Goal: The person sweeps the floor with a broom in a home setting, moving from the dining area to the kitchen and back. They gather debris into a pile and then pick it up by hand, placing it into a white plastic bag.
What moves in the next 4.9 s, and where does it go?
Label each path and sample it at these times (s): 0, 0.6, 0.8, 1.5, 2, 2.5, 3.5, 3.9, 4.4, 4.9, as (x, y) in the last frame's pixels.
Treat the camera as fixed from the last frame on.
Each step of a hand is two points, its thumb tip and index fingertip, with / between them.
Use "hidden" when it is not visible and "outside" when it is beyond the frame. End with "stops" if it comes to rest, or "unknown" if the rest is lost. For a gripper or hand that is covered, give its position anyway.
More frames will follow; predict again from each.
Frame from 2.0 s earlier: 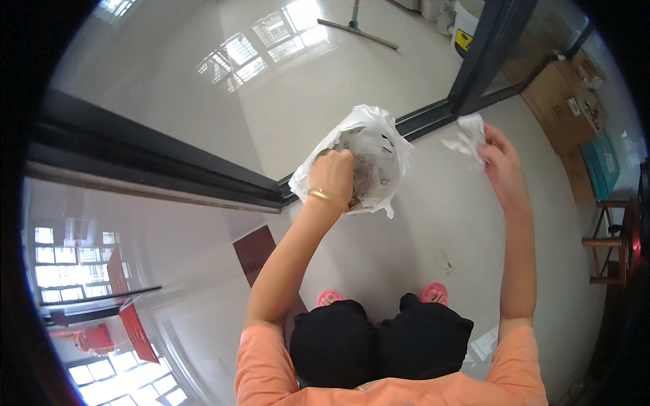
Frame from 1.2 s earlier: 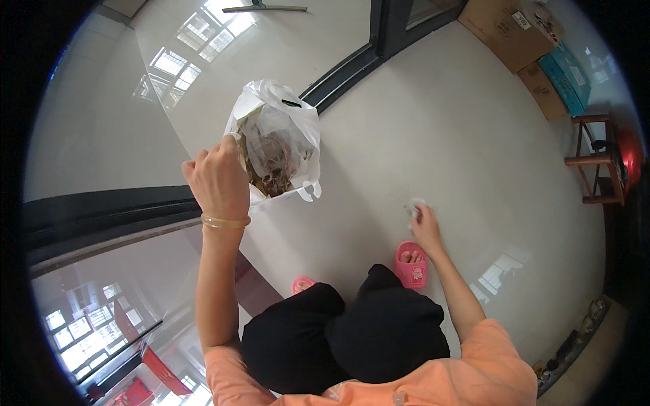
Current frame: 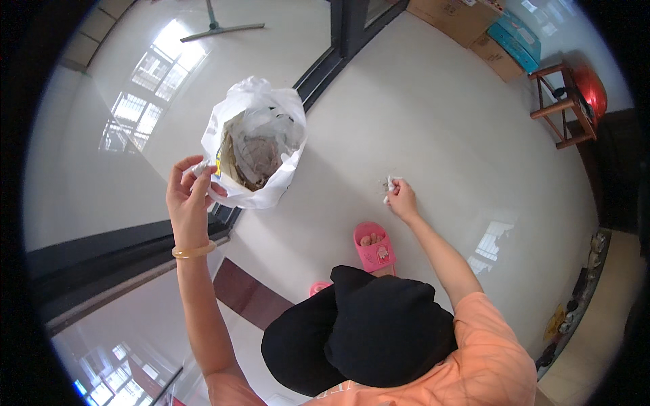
crumpled white tissue: (392, 187) (459, 201) (412, 178) (380, 172) (361, 167) (318, 190) (455, 164) (414, 174) (377, 184) (373, 179)
left hand: (206, 168)/(201, 159) (199, 186)/(195, 177) (196, 188)/(190, 178) (203, 193)/(194, 179) (203, 200)/(195, 188) (203, 198)/(195, 187) stops
right hand: (393, 192)/(396, 184) (456, 207)/(461, 201) (419, 186)/(420, 177) (396, 178)/(383, 171) (383, 169)/(365, 168) (341, 183)/(328, 192) (466, 175)/(455, 163) (423, 189)/(419, 168) (388, 200)/(378, 175) (379, 188)/(377, 176)

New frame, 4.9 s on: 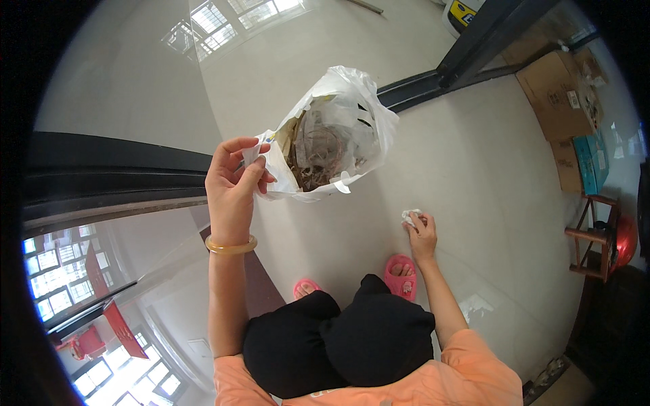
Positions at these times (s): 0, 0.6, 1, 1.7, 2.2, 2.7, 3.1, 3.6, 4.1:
white plastic trash bag: (328, 137) (328, 137) (328, 137) (314, 140) (356, 148) (508, 134) (499, 115) (504, 119) (504, 119)
crumpled white tissue: (410, 216) (464, 204) (408, 231) (278, 145) hidden hidden hidden hidden hidden
left hand: (260, 160)/(256, 144) (262, 159)/(258, 142) (262, 158)/(258, 141) (261, 171)/(258, 148) (277, 163)/(276, 143) (497, 112)/(496, 101) (386, 227)/(383, 214) outside outside
right hand: (409, 225)/(413, 214) (464, 205)/(464, 202) (413, 237)/(413, 232) (328, 143)/(324, 117) (436, 140)/(438, 147) (541, 128)/(543, 127) (533, 127)/(542, 115) (521, 253)/(527, 189) outside

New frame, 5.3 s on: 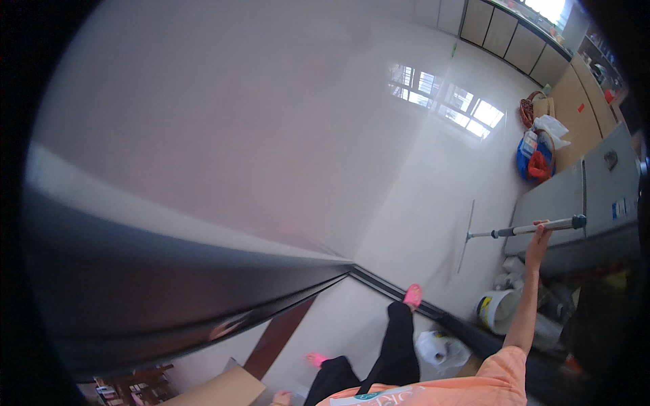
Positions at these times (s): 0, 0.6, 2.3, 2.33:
long-handled floor squeegee broom: (473, 235) (384, 320) (137, 198) (136, 197)
left hand: (293, 391)/(292, 388) (225, 381)/(227, 379) (91, 226)/(94, 227) (88, 223)/(91, 224)
right hand: (544, 226)/(543, 221) (304, 324)/(315, 318) (95, 179)/(96, 186) (94, 178)/(95, 184)

